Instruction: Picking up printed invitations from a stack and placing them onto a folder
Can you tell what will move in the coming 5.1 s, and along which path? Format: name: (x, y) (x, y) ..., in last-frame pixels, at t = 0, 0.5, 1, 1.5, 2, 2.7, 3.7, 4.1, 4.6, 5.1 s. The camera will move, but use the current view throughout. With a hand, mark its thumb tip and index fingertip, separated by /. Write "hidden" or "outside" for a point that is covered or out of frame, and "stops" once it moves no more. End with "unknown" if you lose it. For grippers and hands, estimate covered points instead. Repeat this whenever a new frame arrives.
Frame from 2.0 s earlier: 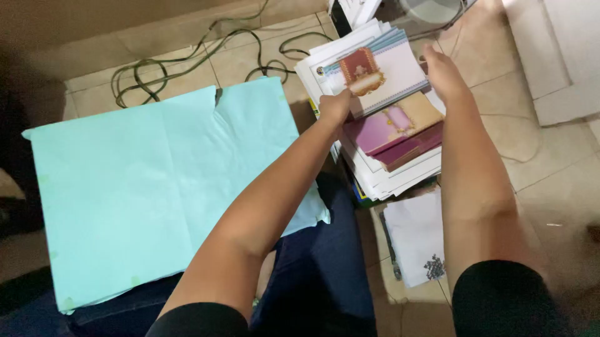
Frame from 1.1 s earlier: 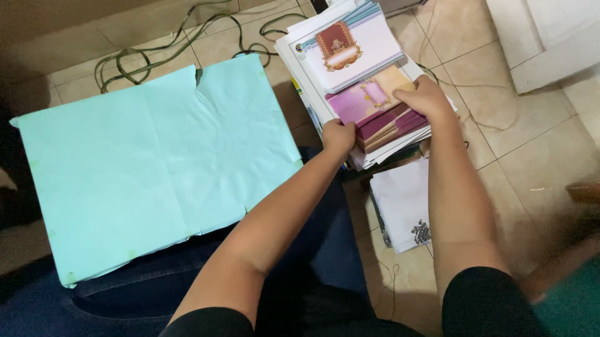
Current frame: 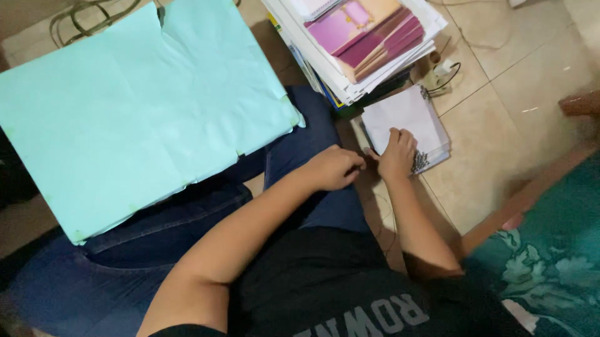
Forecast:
stack of white invitations with black floral ornaments: (405, 129) (405, 135) (409, 131) (407, 132) (411, 122) (413, 83) (178, 141) (186, 135) (206, 125) (229, 113)
left hand: (357, 172)/(361, 170) (241, 271)/(239, 272) (236, 294)/(238, 289) (224, 223)/(230, 223) (219, 214)/(226, 209) (180, 215)/(191, 211) (132, 176)/(98, 158) (164, 165)/(136, 140) (175, 163)/(137, 135) (172, 167)/(155, 143)
right hand: (371, 153)/(392, 129) (371, 150)/(389, 140) (377, 146)/(391, 138) (391, 143)/(400, 134) (401, 136)/(414, 131) (458, 93)/(472, 66) (209, 169)/(200, 148) (202, 100)/(199, 69) (277, 133)/(285, 129) (264, 118)/(273, 102)

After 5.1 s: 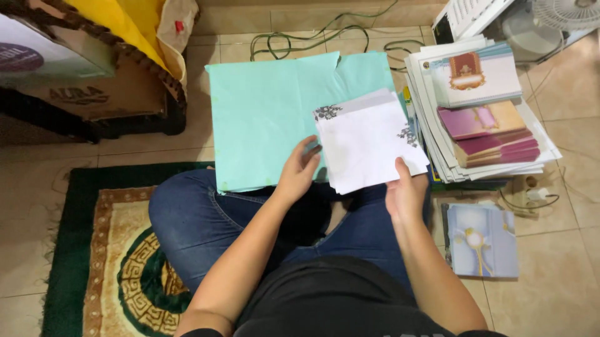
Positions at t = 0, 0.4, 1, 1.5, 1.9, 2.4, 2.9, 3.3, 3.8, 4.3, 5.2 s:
stack of white invitations with black floral ornaments: (369, 142) (341, 146) (326, 135) (321, 142) (326, 138) (341, 123) (343, 136) stops
large mint-green folder: (307, 121) (307, 121) (307, 121) (307, 121) (307, 121) (307, 121) (311, 117) (308, 105) (292, 160) (306, 172) (288, 177)
left hand: (318, 158)/(314, 137) (300, 137)/(291, 120) (294, 138)/(279, 116) (285, 148)/(287, 119) (294, 146)/(276, 120) (315, 123)/(298, 121) (226, 120)/(202, 119) (201, 109)/(201, 110) (170, 174)/(180, 170) (207, 178)/(211, 177) (184, 188)/(189, 187)
right hand: (398, 157)/(407, 149) (378, 146)/(386, 129) (352, 147)/(365, 116) (365, 142)/(358, 120) (348, 156)/(359, 133) (354, 119)/(365, 112) (383, 114)/(396, 113) (420, 119)/(421, 108) (416, 159)/(418, 148) (403, 179)/(404, 171) (386, 181)/(388, 174)

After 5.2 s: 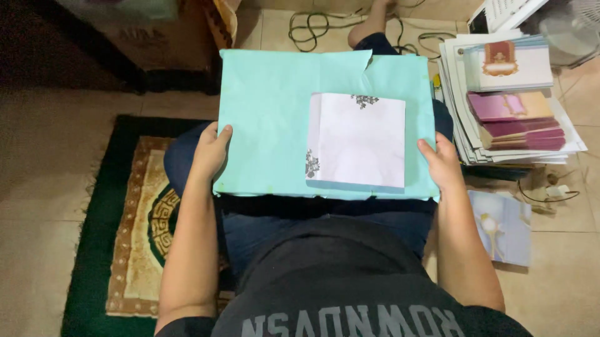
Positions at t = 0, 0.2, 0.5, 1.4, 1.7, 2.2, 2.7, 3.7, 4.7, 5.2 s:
stack of white invitations with black floral ornaments: (356, 141) (356, 141) (356, 141) (356, 141) (356, 141) (349, 145) (367, 143) (364, 140) (365, 139) (369, 141)
large mint-green folder: (326, 124) (332, 124) (323, 137) (319, 134) (319, 133) (315, 138) (328, 138) (334, 134) stops
left hand: (230, 125)/(233, 127) (226, 127)/(231, 129) (237, 139)/(237, 140) (340, 221)/(344, 220) (305, 204)/(306, 197) (315, 152)/(305, 134) (326, 138)/(319, 126) (352, 155)/(334, 123) (340, 138)/(324, 125) (342, 144)/(327, 129)
right hand: (417, 140)/(419, 136) (431, 138)/(433, 134) (401, 150)/(405, 148) (403, 141)/(408, 137) (404, 138)/(413, 132) (407, 137)/(408, 132) (418, 132)/(417, 127) (382, 153)/(408, 127) (389, 153)/(419, 130) (396, 142)/(400, 139)

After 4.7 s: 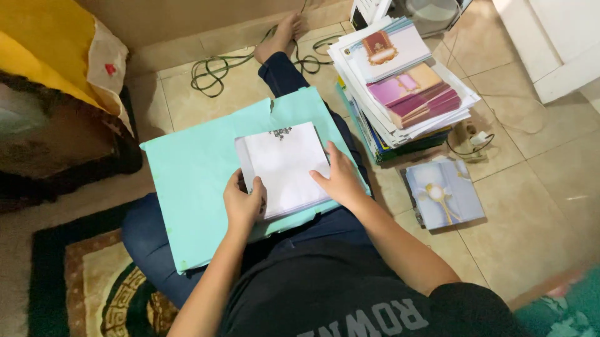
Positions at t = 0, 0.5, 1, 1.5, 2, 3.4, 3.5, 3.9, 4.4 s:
stack of white invitations with black floral ornaments: (285, 170) (290, 171) (294, 168) (305, 165) (301, 166) (305, 170) stops
left hand: (260, 178)/(243, 171) (263, 184)/(245, 174) (262, 179)/(245, 164) (271, 180)/(260, 169) (276, 173)/(260, 169) (288, 170)/(296, 159) (271, 165)/(288, 160) (285, 167)/(286, 176) (279, 166)/(287, 168)
right hand: (312, 174)/(329, 143) (313, 162)/(319, 155) (318, 171)/(327, 146) (329, 167)/(335, 146) (323, 161)/(328, 145) (302, 187)/(296, 163) (300, 188)/(295, 165) (303, 185)/(300, 164) (307, 184)/(305, 157)

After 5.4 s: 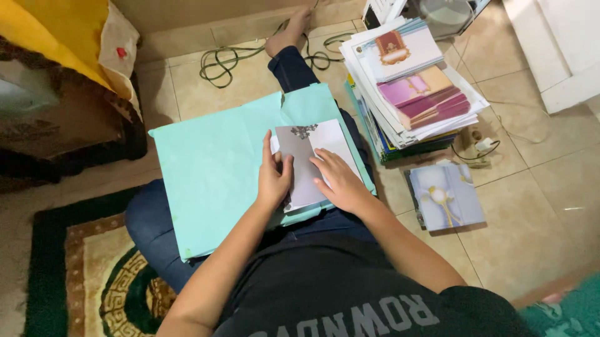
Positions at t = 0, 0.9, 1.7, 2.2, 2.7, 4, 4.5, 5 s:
left hand: (289, 160)/(267, 134) (305, 170)/(301, 144) (304, 155)/(295, 133) (305, 155)/(297, 133) (305, 154)/(298, 132) (305, 153)/(296, 132) (304, 152)/(296, 131) (306, 154)/(303, 133)
right hand: (316, 180)/(310, 159) (312, 155)/(304, 133) (315, 155)/(304, 136) (311, 148)/(302, 129) (322, 176)/(307, 155) (326, 183)/(313, 159) (324, 176)/(310, 155) (316, 155)/(306, 133)

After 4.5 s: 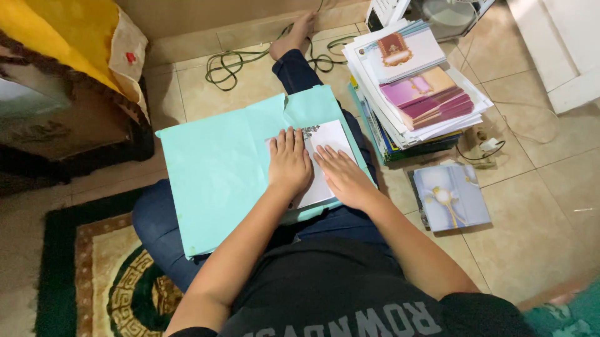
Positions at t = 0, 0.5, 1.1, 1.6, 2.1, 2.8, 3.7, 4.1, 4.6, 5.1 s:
right hand: (327, 176)/(312, 154) (318, 155)/(309, 132) (327, 184)/(317, 163) (325, 183)/(311, 163) (321, 165)/(307, 144) (322, 168)/(312, 147) (327, 186)/(312, 163) (317, 159)/(301, 138) (318, 157)/(304, 136) (327, 184)/(316, 159)

